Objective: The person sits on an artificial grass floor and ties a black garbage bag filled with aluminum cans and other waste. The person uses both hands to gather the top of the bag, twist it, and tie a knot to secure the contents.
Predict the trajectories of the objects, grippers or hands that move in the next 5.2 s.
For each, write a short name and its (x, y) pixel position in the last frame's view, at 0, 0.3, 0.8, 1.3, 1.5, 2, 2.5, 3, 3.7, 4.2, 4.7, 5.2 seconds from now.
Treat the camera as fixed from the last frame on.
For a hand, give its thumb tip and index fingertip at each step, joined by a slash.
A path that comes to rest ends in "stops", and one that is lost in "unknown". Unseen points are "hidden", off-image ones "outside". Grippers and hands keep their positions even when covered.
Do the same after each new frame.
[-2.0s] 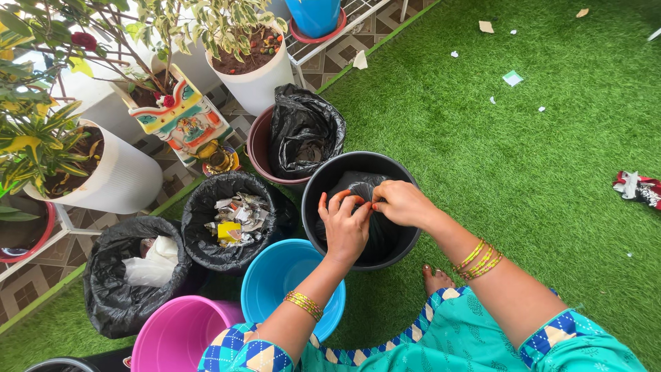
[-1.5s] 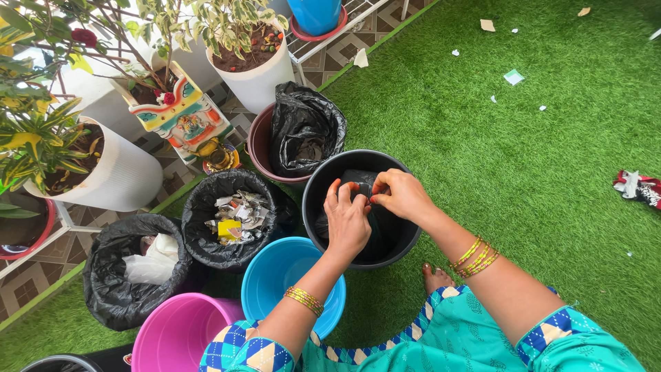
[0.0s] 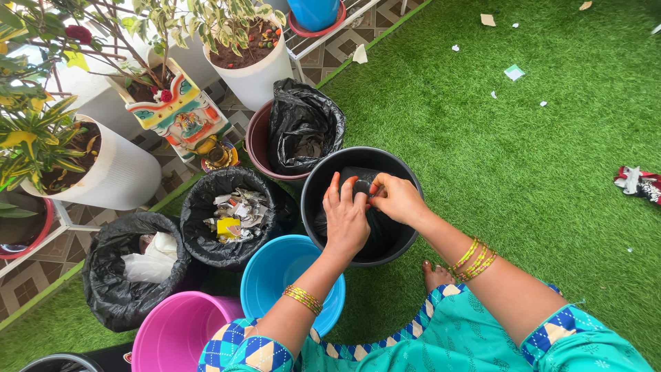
left hand: (364, 204)/(363, 198) (363, 205)/(363, 201) (366, 202)/(363, 202) (366, 203)/(363, 201) (367, 203)/(362, 201) (363, 204)/(361, 203) (360, 205)/(363, 195) (365, 205)/(369, 196) (365, 204)/(366, 200) (368, 204)/(366, 201) (369, 204)/(364, 196) (337, 179)/(332, 175)
right hand: (373, 200)/(376, 194) (374, 204)/(376, 197) (374, 206)/(378, 199) (374, 204)/(374, 198) (373, 208)/(373, 198) (371, 206)/(370, 200) (372, 202)/(371, 197) (371, 202)/(370, 198) (372, 199)/(370, 194) (376, 199)/(374, 194) (380, 192)/(378, 187) (390, 175)/(387, 172)

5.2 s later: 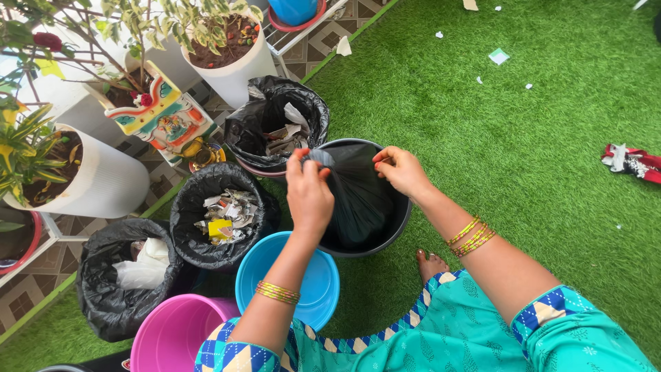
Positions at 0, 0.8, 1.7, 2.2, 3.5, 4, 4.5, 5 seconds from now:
black garbage bag with knotted top: (357, 193) (340, 191) (316, 182) (338, 192) (349, 196) (350, 177) (363, 188) (350, 203)
left hand: (324, 172)/(317, 169) (277, 168)/(278, 169) (224, 170)/(233, 167) (208, 177)/(229, 175) (237, 167)/(257, 163) (271, 149)/(285, 149) (331, 158)/(329, 154) (331, 188)/(326, 182)
right hand: (378, 165)/(375, 162) (393, 150)/(393, 156) (372, 159)/(359, 173) (363, 155)/(340, 170) (369, 159)/(366, 160) (377, 108)/(374, 115) (359, 114)/(356, 115) (326, 175)/(325, 174)

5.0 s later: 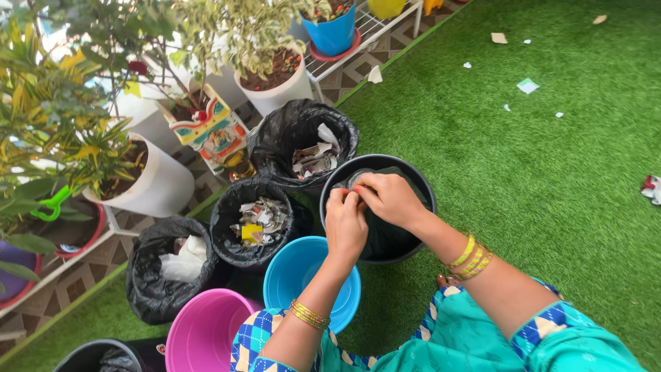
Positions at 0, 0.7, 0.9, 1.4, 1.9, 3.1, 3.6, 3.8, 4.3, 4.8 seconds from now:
black garbage bag with knotted top: (379, 217) (371, 213) (373, 213) (369, 214) (363, 218) (371, 217) stops
left hand: (362, 202)/(357, 196) (350, 200)/(352, 202) (348, 200)/(349, 203) (348, 201)/(348, 202) (350, 198)/(349, 197) (352, 201)/(351, 201) (357, 204)/(357, 204) (362, 208)/(360, 201) stops
right hand: (358, 189)/(357, 189) (356, 206)/(356, 200) (354, 207)/(354, 202) (355, 207)/(354, 200) (358, 206)/(358, 200) (356, 211)/(358, 202) (361, 211)/(364, 203) (365, 208)/(366, 201) (374, 204)/(375, 199) (376, 207)/(374, 202)

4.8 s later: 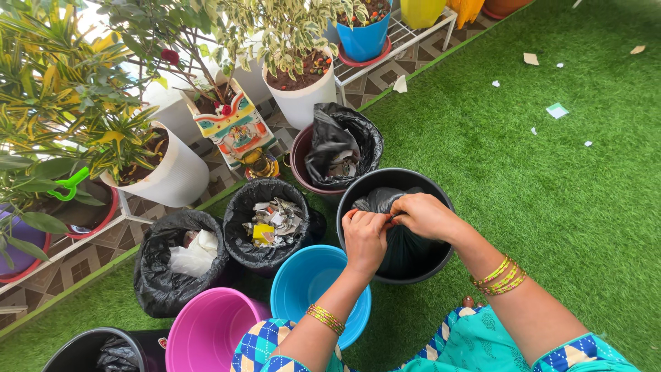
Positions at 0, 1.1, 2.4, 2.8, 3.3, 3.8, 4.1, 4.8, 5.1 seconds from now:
left hand: (388, 222)/(388, 219) (389, 217)/(383, 216) (392, 218)/(387, 217) (388, 218)/(376, 209) (387, 216)/(381, 216) stops

